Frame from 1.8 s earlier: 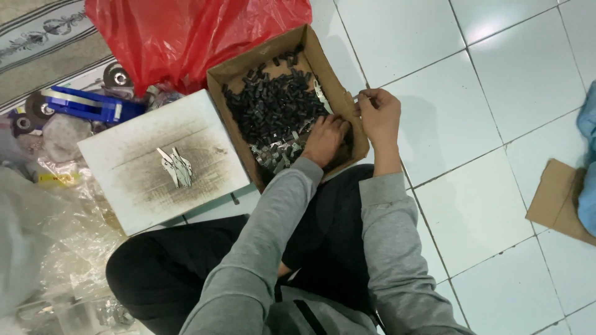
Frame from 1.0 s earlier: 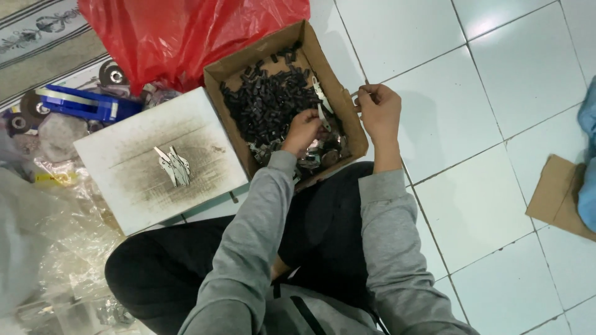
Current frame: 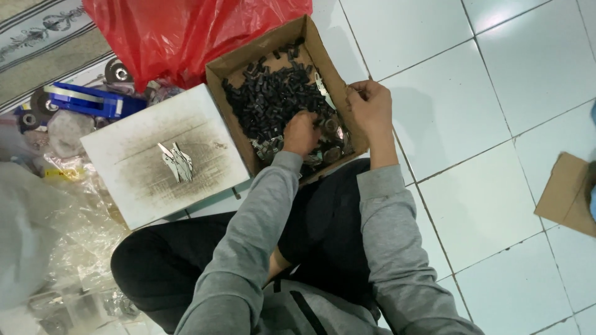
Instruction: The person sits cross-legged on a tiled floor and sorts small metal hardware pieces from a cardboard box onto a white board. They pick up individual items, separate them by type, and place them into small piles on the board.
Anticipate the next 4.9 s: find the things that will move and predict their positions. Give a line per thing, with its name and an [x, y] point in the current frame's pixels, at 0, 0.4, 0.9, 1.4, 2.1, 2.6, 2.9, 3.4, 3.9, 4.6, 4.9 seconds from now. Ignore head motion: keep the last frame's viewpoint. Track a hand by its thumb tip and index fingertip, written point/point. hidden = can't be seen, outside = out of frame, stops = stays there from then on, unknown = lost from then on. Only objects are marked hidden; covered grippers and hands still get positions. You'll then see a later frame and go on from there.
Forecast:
bunch of flat silver metal pieces: hidden hidden hidden [303, 123] [272, 143] [297, 145] [304, 137] [284, 137] [285, 138] [277, 138] [276, 137]
left hand: [317, 130]/[315, 116] [317, 129]/[314, 126] [316, 129]/[313, 126] [314, 124]/[314, 122] [270, 131]/[275, 128] [294, 137]/[298, 138] [305, 136]/[301, 136] [285, 136]/[291, 137] [288, 139]/[295, 136] [279, 138]/[284, 134] [280, 138]/[284, 133]
right hand: [350, 92]/[348, 90] [348, 91]/[346, 89] [346, 93]/[343, 90] [332, 102]/[331, 99] [319, 146]/[321, 143] [311, 145]/[318, 135] [312, 146]/[316, 137] [347, 133]/[350, 127] [349, 131]/[350, 134] [320, 148]/[324, 141] [315, 152]/[317, 145]

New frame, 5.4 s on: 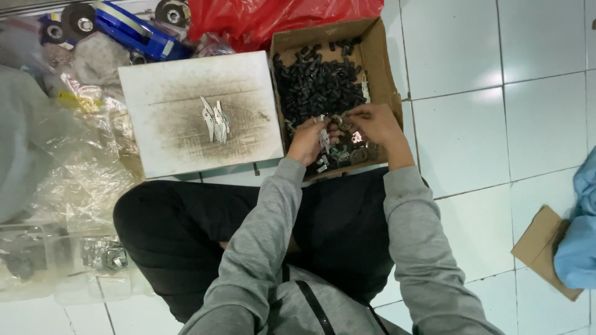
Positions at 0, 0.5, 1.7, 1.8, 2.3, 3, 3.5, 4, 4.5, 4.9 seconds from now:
bunch of flat silver metal pieces: [323, 133] [316, 131] [314, 126] [313, 126] [313, 125] [321, 130] [315, 124] [316, 125] [315, 126] [318, 134]
right hand: [352, 116]/[351, 114] [358, 149]/[364, 149] [360, 134]/[365, 129] [356, 136]/[362, 130] [367, 141]/[372, 142] [349, 134]/[359, 136] [344, 130]/[354, 119] [360, 135]/[366, 128] [360, 134]/[362, 129] [349, 134]/[355, 131]

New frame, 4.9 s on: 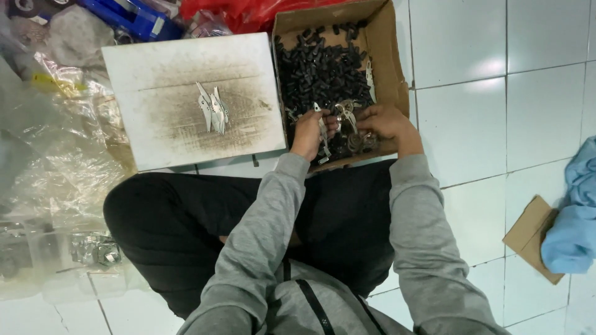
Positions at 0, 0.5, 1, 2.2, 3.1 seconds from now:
bunch of flat silver metal pieces: [321, 126] [330, 117] [295, 98] [219, 121] [238, 111]
left hand: [323, 113]/[330, 112] [326, 111]/[332, 107] [296, 97]/[296, 86] [199, 135]/[203, 124] [311, 148]/[322, 141]
right hand: [352, 125]/[358, 122] [343, 123]/[342, 115] [304, 107]/[307, 99] [251, 122]/[244, 116] [368, 125]/[368, 120]

